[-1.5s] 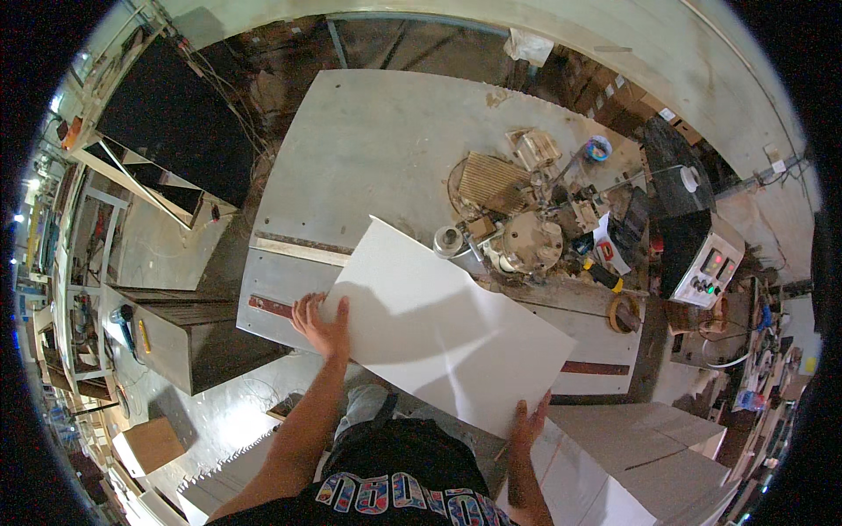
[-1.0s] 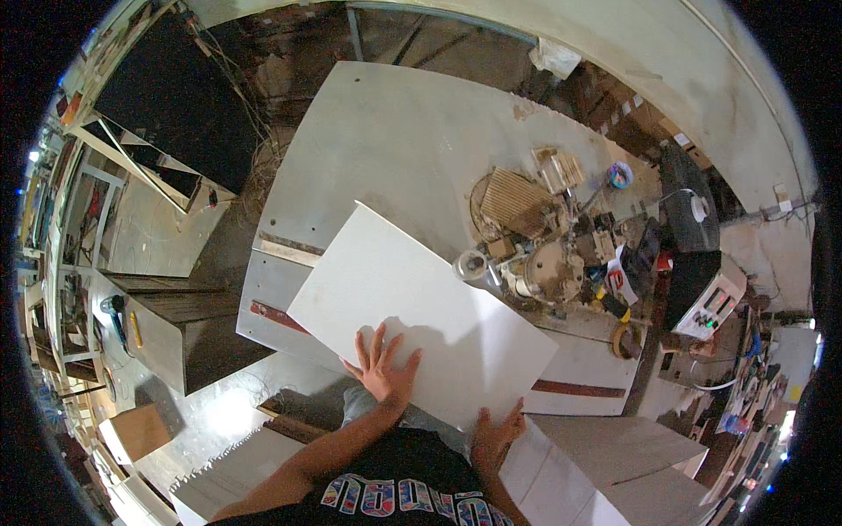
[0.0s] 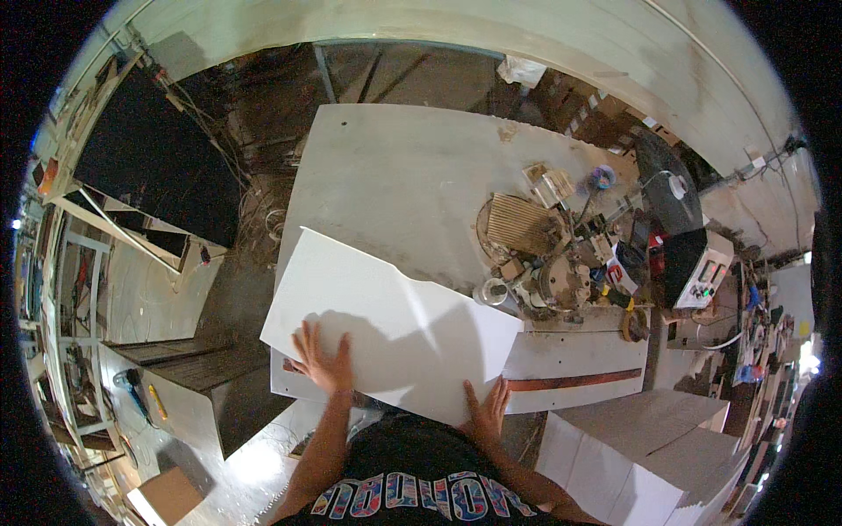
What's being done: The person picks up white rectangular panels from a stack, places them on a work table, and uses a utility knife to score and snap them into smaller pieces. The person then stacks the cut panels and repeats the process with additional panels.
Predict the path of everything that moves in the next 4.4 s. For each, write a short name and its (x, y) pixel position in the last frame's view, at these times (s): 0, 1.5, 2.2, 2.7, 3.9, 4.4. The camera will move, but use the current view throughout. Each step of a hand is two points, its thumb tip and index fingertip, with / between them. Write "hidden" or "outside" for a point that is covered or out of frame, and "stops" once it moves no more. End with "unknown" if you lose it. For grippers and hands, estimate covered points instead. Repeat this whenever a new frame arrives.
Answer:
white notched rectangular panel: (392, 326) (354, 305) (423, 350) (426, 369) (424, 367) (420, 360)
left hand: (347, 338)/(317, 324) (249, 327)/(248, 331) (261, 344)/(257, 326) (226, 352)/(256, 339) (395, 375)/(306, 376) (446, 376)/(359, 378)
right hand: (451, 415)/(467, 382) (510, 326)/(493, 314) (569, 345)/(556, 332) (566, 349)/(559, 349) (566, 351)/(558, 338) (552, 354)/(556, 341)

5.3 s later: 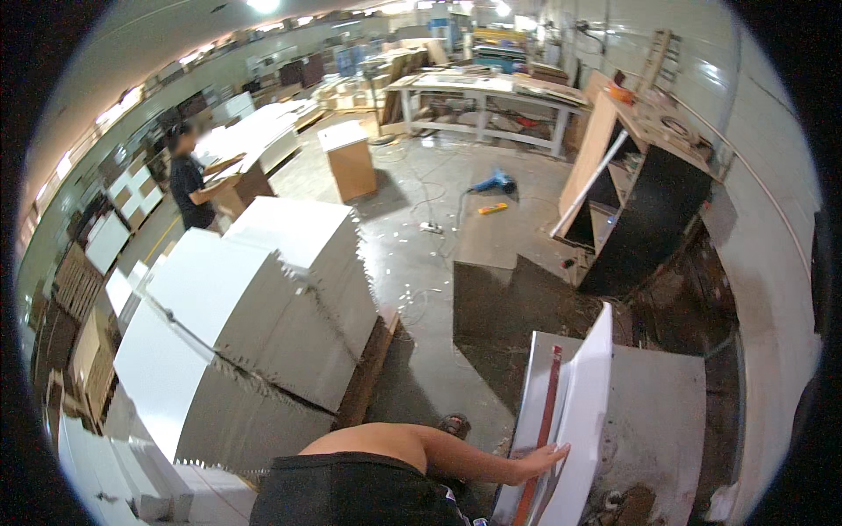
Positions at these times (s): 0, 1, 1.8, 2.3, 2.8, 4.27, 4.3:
white notched rectangular panel: (583, 434) (437, 232) (285, 312) (230, 363) (179, 373) (163, 369) (163, 369)
left hand: (569, 447)/(553, 447) (402, 302)/(407, 284) (271, 357)/(263, 361) (187, 409)/(188, 406) (164, 448)/(169, 428) (183, 443)/(196, 445) (183, 443)/(196, 445)
right hand: (624, 471)/(628, 464) (447, 294)/(448, 289) (401, 264)/(389, 266) (304, 329)/(298, 324) (223, 380)/(223, 369) (207, 386)/(214, 402) (206, 386)/(214, 402)

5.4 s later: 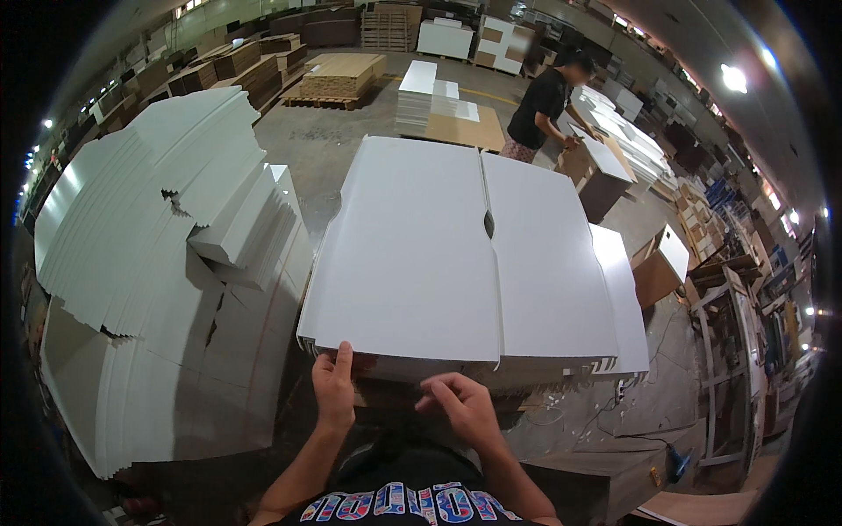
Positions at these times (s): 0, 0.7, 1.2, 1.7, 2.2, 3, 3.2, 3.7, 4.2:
white notched rectangular panel: (410, 247) (414, 239) (419, 220) (420, 215) (421, 210) (416, 206) stops
left hand: (342, 342)/(355, 351) (297, 295)/(296, 304) (350, 257)/(333, 231) (356, 262)/(334, 233) (358, 262)/(335, 231) (369, 255)/(338, 221) (367, 260)/(339, 222) (370, 255)/(343, 217) (348, 269)/(340, 236)
right hand: (438, 382)/(426, 383) (503, 280)/(508, 259) (486, 271)/(498, 248) (485, 268)/(496, 249) (482, 263)/(491, 238) (473, 247)/(492, 222) (474, 245)/(492, 222) (480, 249)/(489, 228) (490, 288)/(501, 272)

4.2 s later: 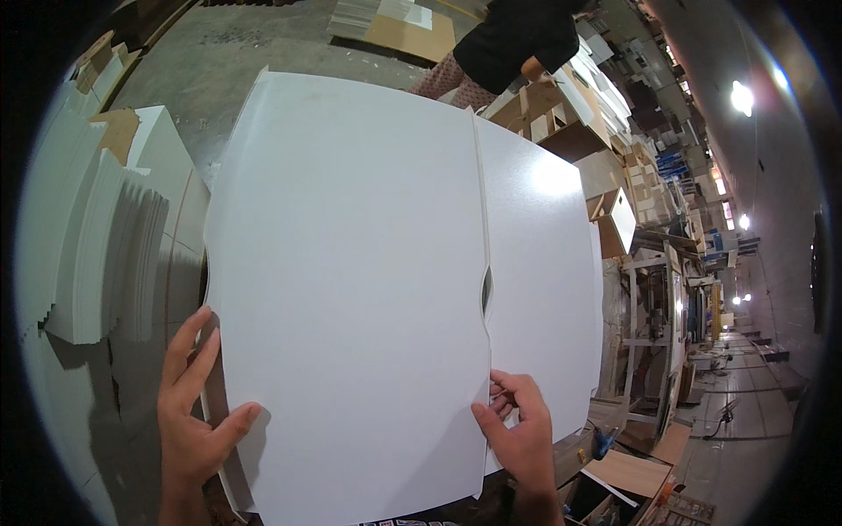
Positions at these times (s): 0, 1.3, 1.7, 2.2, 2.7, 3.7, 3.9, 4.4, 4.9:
white notched rectangular panel: (349, 289) (380, 385) (395, 391) (395, 388) (384, 385) (334, 417) stops
left hand: (253, 409)/(219, 335) (269, 503)/(238, 473) (267, 504)/(242, 482) (256, 498)/(236, 478) (277, 506)/(239, 479) (351, 520)/(344, 513) (331, 490)/(329, 484) (297, 503)/(300, 499) (273, 518)/(279, 515)
right hand: (475, 407)/(491, 373) (455, 495)/(488, 458) (456, 499)/(493, 466) (461, 504)/(490, 470) (455, 491)/(483, 466) outside outside outside unknown

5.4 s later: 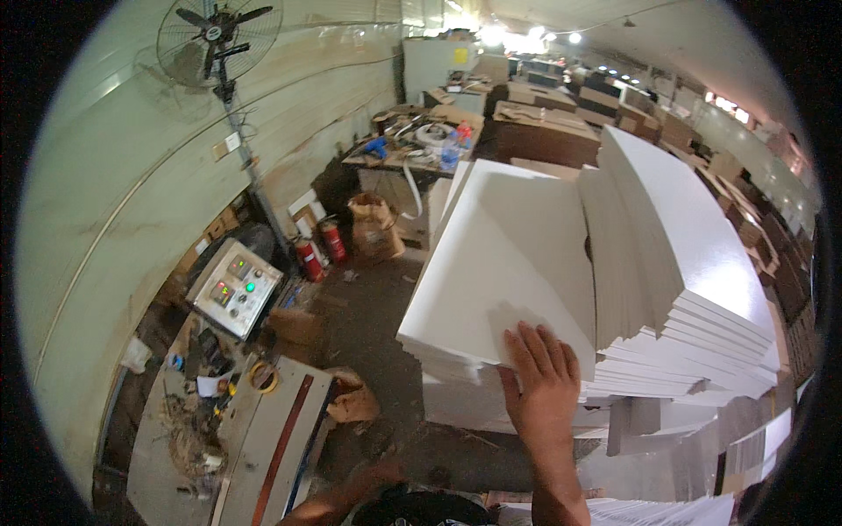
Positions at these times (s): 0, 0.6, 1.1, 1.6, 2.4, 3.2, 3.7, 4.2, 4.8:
white notched rectangular panel: (507, 263) (489, 288) (422, 370) (322, 440) (271, 503) outside (258, 520) (259, 518) (270, 517)
left hand: (410, 451)/(410, 457) (387, 340)/(391, 338) (305, 451)/(315, 433) outside/(241, 515) outside outside outside stops
right hand: (507, 371)/(513, 334) (486, 400)/(468, 395) (428, 498)/(430, 458) outside (320, 437)/(322, 434) (314, 487)/(322, 484) (318, 489)/(325, 467) (292, 470)/(309, 438) (295, 464)/(307, 434)

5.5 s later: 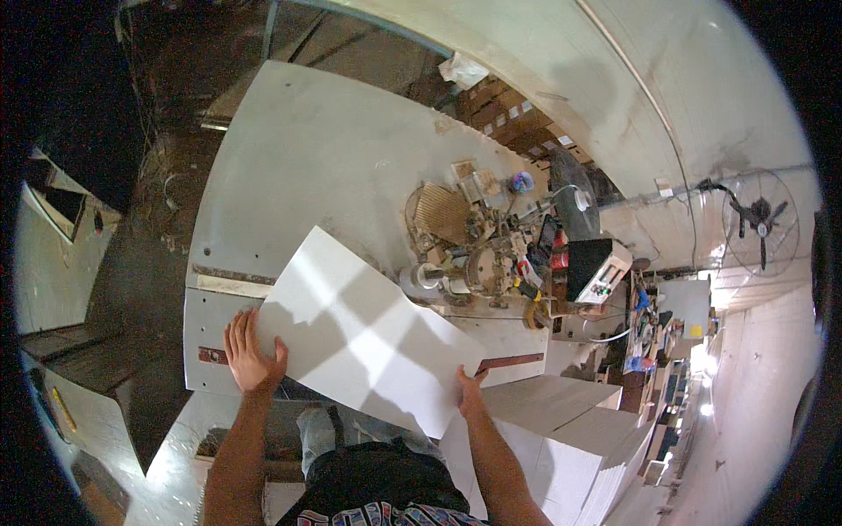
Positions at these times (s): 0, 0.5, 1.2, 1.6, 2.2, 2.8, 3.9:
white notched rectangular panel: (368, 333) (369, 333) (448, 379) (465, 370) (446, 361) (414, 351) (339, 316)
left hand: (273, 340)/(251, 311) (272, 333)/(250, 308) (376, 380)/(342, 371) (403, 367)/(372, 362) (372, 362)/(341, 365) (327, 344)/(298, 343) (335, 346)/(310, 333)
right hand: (464, 365)/(483, 371) (447, 366)/(476, 370) (498, 413)/(512, 399) (508, 399)/(523, 385) (501, 389)/(515, 375) (474, 392)/(490, 378) (396, 414)/(420, 376)

